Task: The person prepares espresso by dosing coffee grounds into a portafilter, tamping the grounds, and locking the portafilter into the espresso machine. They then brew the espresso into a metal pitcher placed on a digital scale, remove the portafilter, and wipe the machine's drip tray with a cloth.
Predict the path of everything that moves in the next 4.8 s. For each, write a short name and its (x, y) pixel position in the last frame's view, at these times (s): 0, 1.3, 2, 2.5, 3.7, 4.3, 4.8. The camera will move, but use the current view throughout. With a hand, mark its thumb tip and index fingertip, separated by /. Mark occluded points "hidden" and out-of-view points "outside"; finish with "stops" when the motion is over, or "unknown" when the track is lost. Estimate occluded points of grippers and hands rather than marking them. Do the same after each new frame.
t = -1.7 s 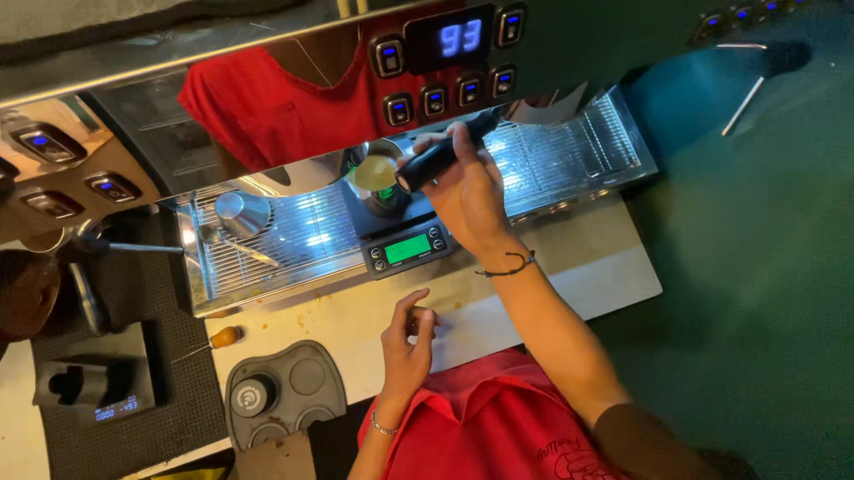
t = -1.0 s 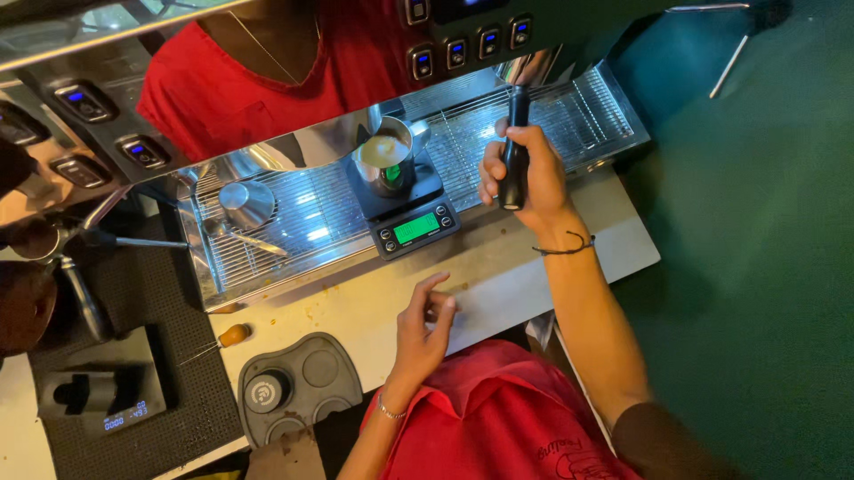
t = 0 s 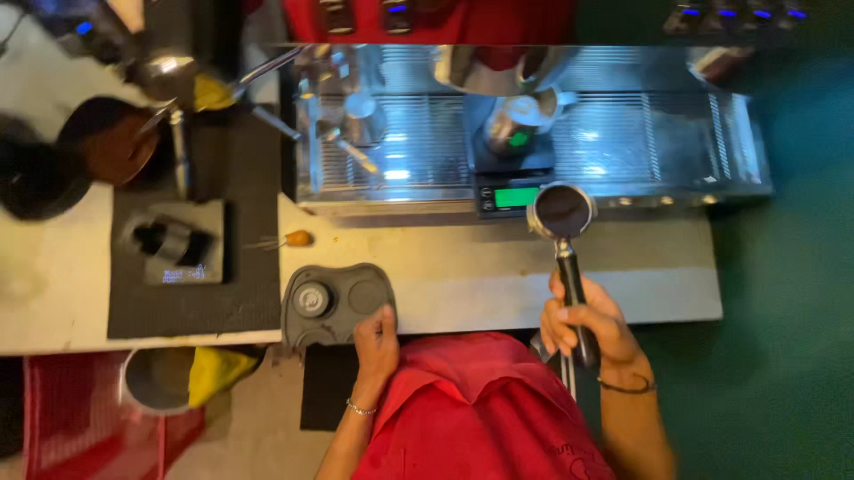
spouted portafilter with black handle: (566, 256) (189, 366) (209, 369) (197, 383) (198, 415) (207, 388) (215, 359)
yellow and grey cloth: (218, 373) (199, 407) (132, 472) outside (129, 421) (211, 445) (200, 379)
left hand: (386, 311)/(389, 339) (144, 471)/(149, 458) outside outside (108, 408)/(117, 398) (192, 389)/(195, 378) (174, 394)/(172, 387)
right hand: (555, 317)/(552, 298) (205, 408)/(200, 399) (231, 387)/(227, 374) (208, 414)/(205, 409) (196, 445)/(188, 442) (227, 398)/(222, 390) (223, 415)/(218, 405)

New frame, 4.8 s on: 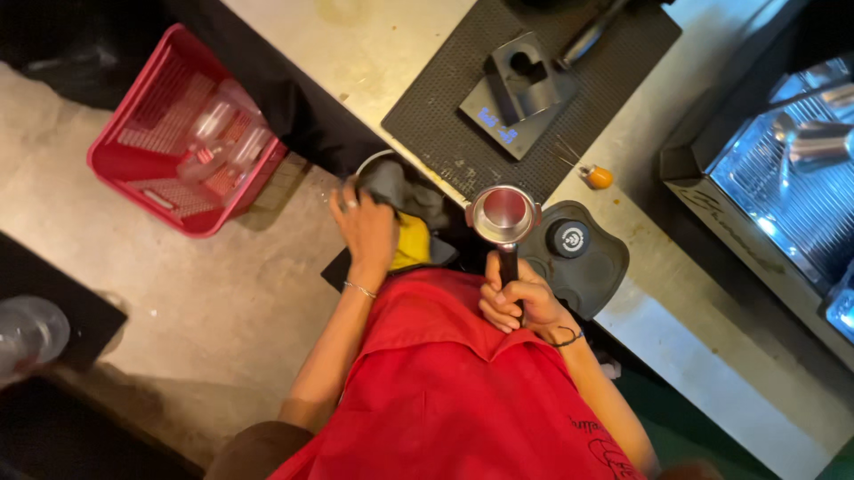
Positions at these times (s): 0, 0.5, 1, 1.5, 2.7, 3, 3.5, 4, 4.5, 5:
spouted portafilter with black handle: (507, 243) (640, 241) (688, 201) stops
black-handled portafilter with fresh grounds: (594, 29) (594, 29) (594, 29) outside (544, 97) stops
yellow and grey cloth: (404, 220) (405, 214) (406, 212) (400, 216) (388, 212) stops
metal spoon: hidden hidden outside outside outside outside outside outside outside (640, 9)
metal dosing ring: hidden hidden outside outside (541, 56) (536, 61) stops
left hand: (381, 217)/(384, 209) (436, 208)/(432, 205) (437, 203)/(427, 198) (425, 200)/(420, 196) (477, 110)/(464, 93) stops
right hand: (495, 302)/(495, 289) (617, 276)/(633, 268) (629, 215)/(656, 202) (604, 13)/(604, 22) (549, 126)/(544, 140) (586, 104)/(568, 118) (614, 57)/(607, 56) outside outside outside

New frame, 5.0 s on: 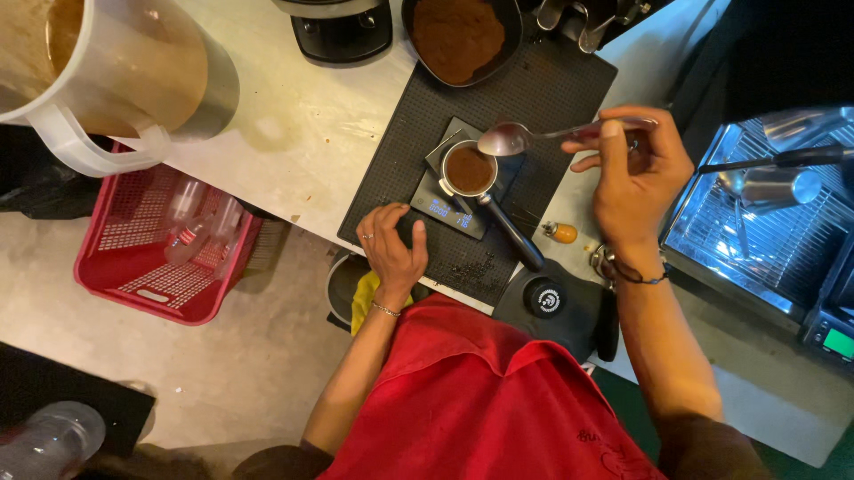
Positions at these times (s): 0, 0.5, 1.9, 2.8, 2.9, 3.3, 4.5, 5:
black-handled portafilter with fresh grounds: (486, 200) (486, 200) (486, 200) (486, 200) (486, 200) (486, 200) (537, 367) (514, 355)
metal spoon: (554, 133) (534, 149) (532, 133) (551, 50) (543, 38) (498, 62) hidden hidden
metal dosing ring: (470, 168) (470, 168) (470, 168) (470, 168) (470, 168) (470, 168) (542, 343) (525, 335)
left hand: (417, 221)/(405, 209) (415, 228)/(400, 216) (414, 228)/(399, 216) (412, 228)/(398, 215) (411, 228)/(398, 215) (412, 228)/(398, 215) (476, 366)/(480, 370) (482, 415)/(493, 376)
right hand: (610, 119)/(606, 116) (586, 132)/(578, 127) (581, 119)/(575, 115) (614, 41)/(610, 34) (592, 40)/(592, 27) (538, 97)/(553, 81) (539, 384)/(524, 388) (513, 372)/(508, 366)

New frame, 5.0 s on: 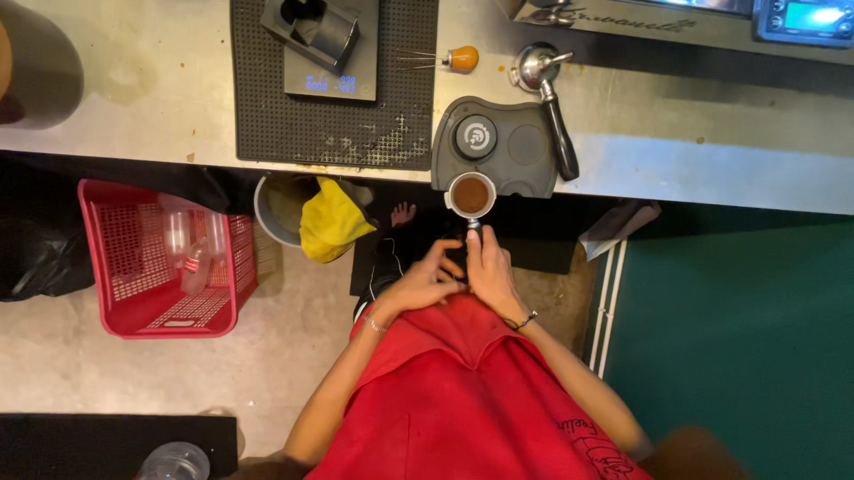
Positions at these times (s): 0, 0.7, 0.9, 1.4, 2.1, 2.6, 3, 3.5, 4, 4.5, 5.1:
needle stirring tool with orange handle: (455, 59) (450, 64) (469, 90) (480, 201) (488, 211) (482, 208) (468, 191) (466, 201) (477, 218) (479, 215) (487, 202)
left hand: (458, 289)/(462, 250) (494, 259)/(472, 271) (491, 261)/(472, 274) (492, 264)/(479, 276) (489, 265)/(477, 277) stops
right hand: (472, 234)/(475, 236) (456, 79)/(460, 55) (464, 105)/(468, 84) (477, 215)/(471, 201) (480, 219)/(485, 209) (474, 220)/(481, 212) (464, 208)/(468, 198) (466, 216)/(468, 206) (473, 223)/(479, 217) (473, 216)/(481, 210) (478, 208)/(480, 191)

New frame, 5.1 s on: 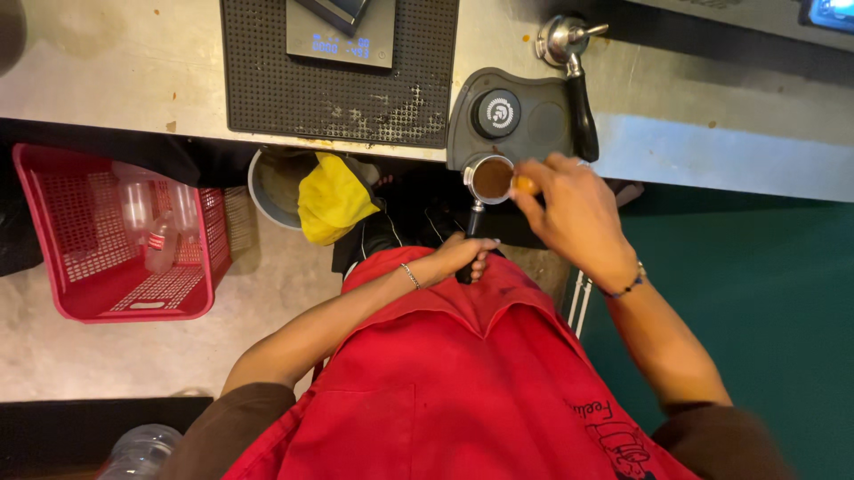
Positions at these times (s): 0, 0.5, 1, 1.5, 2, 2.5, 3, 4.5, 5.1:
needle stirring tool with orange handle: (523, 184) (565, 198) (550, 208) (548, 65) (483, 13) stops
metal dosing ring: (492, 179) (493, 177) (490, 181) (490, 177) (490, 176) (493, 174) (490, 174) (496, 178) (545, 131)
left hand: (498, 244)/(484, 256) (500, 243)/(486, 256) (499, 243)/(487, 256) (502, 242)/(487, 255) (505, 241)/(486, 252) (483, 286)/(476, 233) (467, 292)/(472, 224) (495, 250)/(490, 249) (501, 246)/(499, 246)
right hand: (514, 191)/(515, 172) (565, 203)/(564, 183) (565, 198)/(549, 207) (536, 77)/(549, 50) (500, 63)/(505, 43) (469, 215)/(461, 233) (480, 212)/(470, 233) (475, 200)/(510, 157) (524, 153)/(546, 101)

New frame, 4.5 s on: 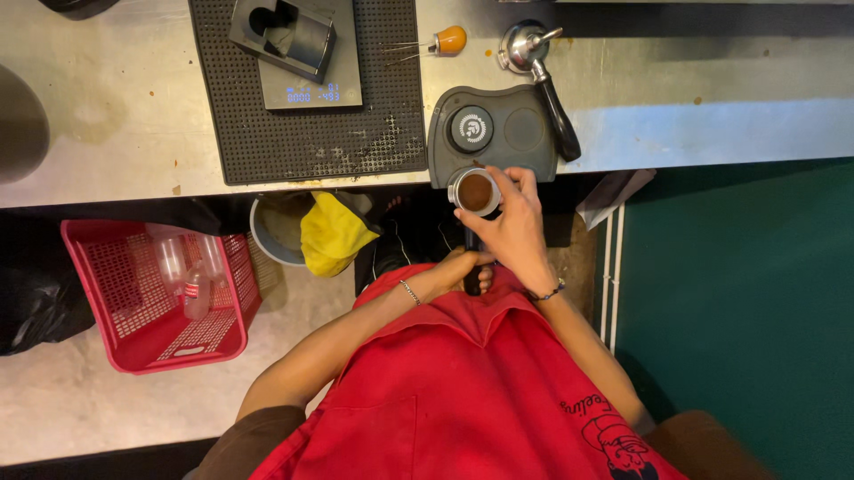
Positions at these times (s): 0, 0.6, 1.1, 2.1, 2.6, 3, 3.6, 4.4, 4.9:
black-handled portafilter with fresh grounds: (472, 221) (472, 220) (472, 221) (474, 223) (475, 224) (474, 219) (476, 213) (373, 215) (66, 12)
metal dosing ring: (476, 192) (519, 140) hidden hidden hidden (518, 140) (518, 140) (518, 140) hidden
round black tamper with white logo: (471, 128) (471, 128) (479, 159) (485, 192) (488, 196) (484, 189) (466, 122) (466, 122) hidden
left hand: (496, 259)/(493, 258) (501, 255)/(500, 254) (501, 253)/(498, 257) (503, 255)/(504, 258) (501, 252)/(503, 259) (501, 252)/(502, 255) (514, 246)/(510, 245) (408, 237)/(400, 218) (265, 134)/(268, 148)
right hand: (461, 216)/(488, 170) (503, 164)/(515, 111) (477, 188)/(460, 135) (470, 138)/(520, 155) (457, 140)/(505, 152) (478, 222)/(462, 170) (503, 179)/(516, 156) (407, 259)/(424, 282) (124, 80)/(135, 91)

